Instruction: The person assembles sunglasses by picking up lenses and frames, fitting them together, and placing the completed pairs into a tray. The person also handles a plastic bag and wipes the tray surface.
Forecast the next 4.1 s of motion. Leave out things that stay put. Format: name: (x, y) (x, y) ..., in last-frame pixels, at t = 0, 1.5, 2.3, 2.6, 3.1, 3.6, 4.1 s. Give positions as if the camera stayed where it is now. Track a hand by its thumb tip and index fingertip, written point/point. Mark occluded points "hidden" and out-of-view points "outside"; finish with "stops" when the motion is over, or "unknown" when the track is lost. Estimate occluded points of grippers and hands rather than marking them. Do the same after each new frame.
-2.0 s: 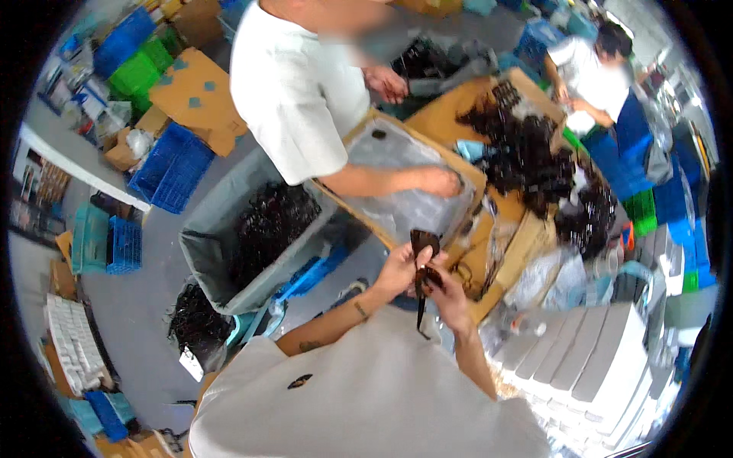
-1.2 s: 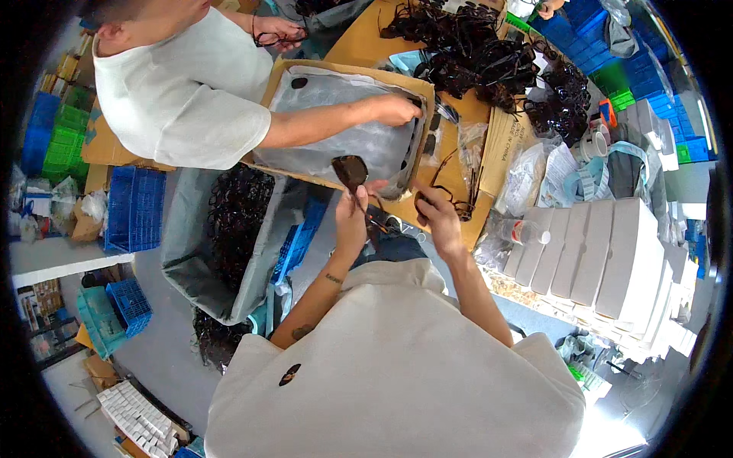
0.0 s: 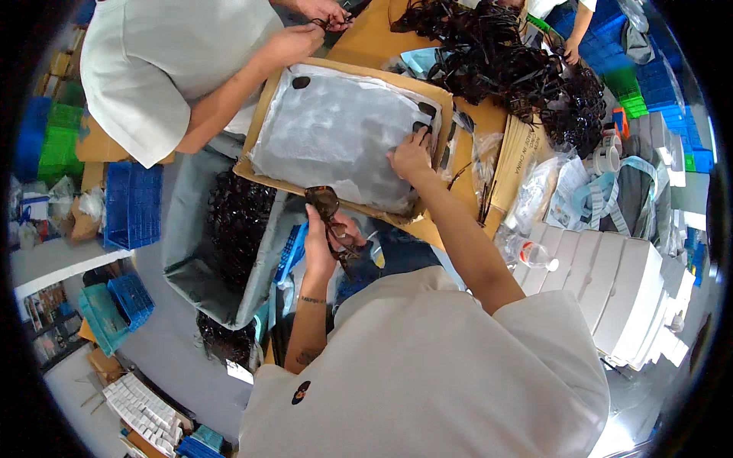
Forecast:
tortoiseshell sunglasses frame: (332, 220) (320, 192) (275, 300) (267, 282) (438, 193) (465, 207) (468, 201)
dark sunglass lens: (322, 200) (361, 177) (295, 97) stops
left hand: (307, 207)/(344, 223) (319, 191)/(312, 182) (284, 291)/(269, 289) (261, 281)/(261, 268) (438, 256)/(432, 206) (450, 237)/(473, 202) (453, 239)/(472, 206)
right hand: (392, 152)/(415, 135) (370, 181)/(362, 166) (295, 103)/(299, 90) (291, 109)/(292, 99) (429, 215)/(437, 199) (567, 97)/(569, 93) (540, 46)/(539, 45)

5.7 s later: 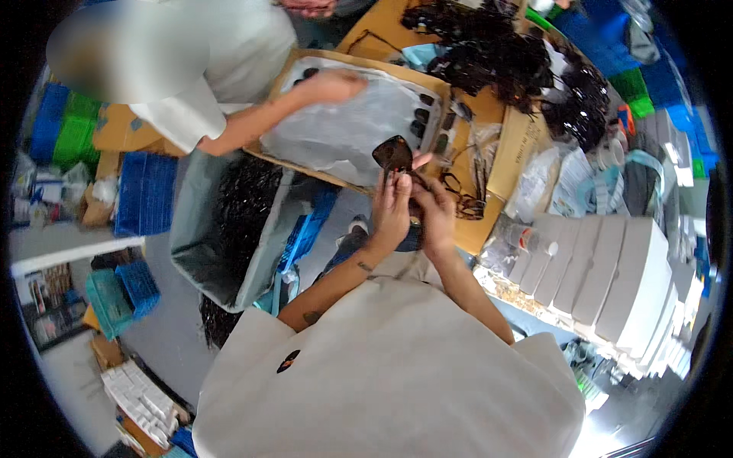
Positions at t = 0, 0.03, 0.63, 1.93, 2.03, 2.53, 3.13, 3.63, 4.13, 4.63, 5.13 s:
tortoiseshell sunglasses frame: (404, 174) (401, 171) (276, 251) (353, 168) (329, 172) (308, 201) (475, 173) (467, 187) (460, 184) stops
dark sunglass lens: (417, 197) (415, 191) (305, 100) (294, 100) stops
dark sunglass lens: (393, 153) (387, 151) (255, 244) (374, 175) (369, 174) (408, 141) stops
tortoiseshell sunglasses frame: hidden hidden hidden hidden hidden hidden hidden (549, 37) (572, 35) (458, 135) (382, 192)
dark sunglass lens: hidden hidden hidden hidden hidden hidden hidden (542, 34) (559, 31) (427, 136) (372, 173)
left hand: (406, 174)/(414, 159) (401, 171)/(410, 155) (274, 249)/(278, 243) (347, 171)/(355, 171) (326, 167)/(336, 166) (291, 194)/(317, 192) (471, 188)/(483, 180) (471, 214)/(471, 190) (461, 169)/(460, 157) (437, 155)/(456, 143) (383, 194)/(399, 194)
right hand: (413, 193)/(413, 176) (420, 190)/(419, 172) (312, 99)/(313, 94) (365, 178)/(365, 168) (368, 170)/(365, 161) (408, 148)/(412, 140) (600, 124)/(603, 119) (538, 48)/(542, 51) (578, 38)/(583, 34) (486, 140)/(497, 134) (379, 220)/(370, 200)

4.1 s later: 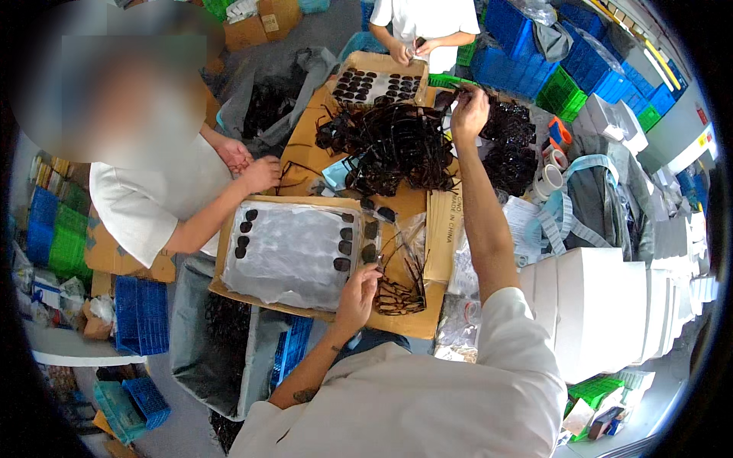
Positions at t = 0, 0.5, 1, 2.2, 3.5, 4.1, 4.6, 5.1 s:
tortoiseshell sunglasses frame: (458, 96) (357, 259) (312, 317) (239, 364) (258, 331) (263, 333) (263, 333) (284, 329)
dark sunglass lens: hidden hidden (319, 333) (331, 267) (346, 276) (345, 273) (344, 273) (341, 279)
dark sunglass lens: (444, 100) (329, 270) (296, 309) (225, 358) (245, 319) (251, 322) (249, 319) (281, 323)
left hand: (377, 279)/(378, 267) (344, 281)/(363, 261) (308, 321)/(325, 317) (236, 365)/(242, 359) (256, 330)/(267, 330) (261, 332)/(271, 331) (260, 333)/(272, 332) (281, 335)/(289, 336)
right hand: (465, 95)/(467, 89) (377, 258)/(389, 246) (317, 339)/(308, 324) (341, 266)/(340, 259) (349, 280)/(350, 275) (348, 278)/(347, 268) (348, 278)/(348, 273) (311, 298)/(311, 282)

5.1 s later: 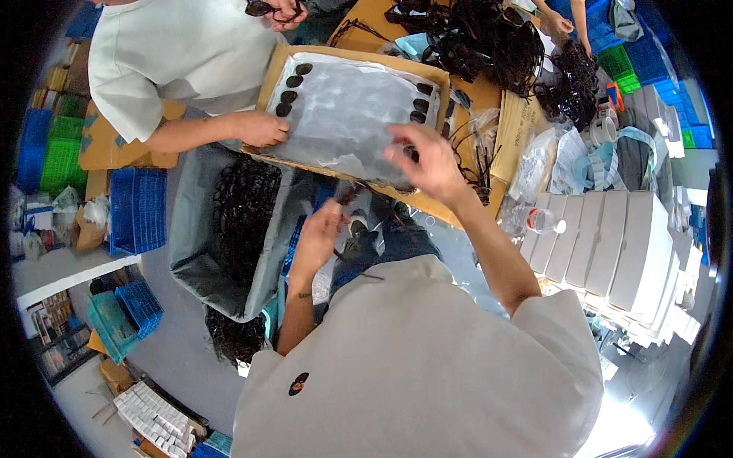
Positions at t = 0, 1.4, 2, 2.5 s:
tortoiseshell sunglasses frame: (342, 200) (305, 182) (246, 272) (372, 185)
dark sunglass lens: (345, 191) (282, 177) (275, 139) (281, 132)
left hand: (341, 208)/(346, 210) (302, 183)/(308, 173) (234, 278)/(250, 256) (379, 203)/(366, 176)
right hand: (391, 163)/(393, 143) (323, 189)/(316, 172) (277, 142)/(278, 131) (378, 207)/(373, 172)

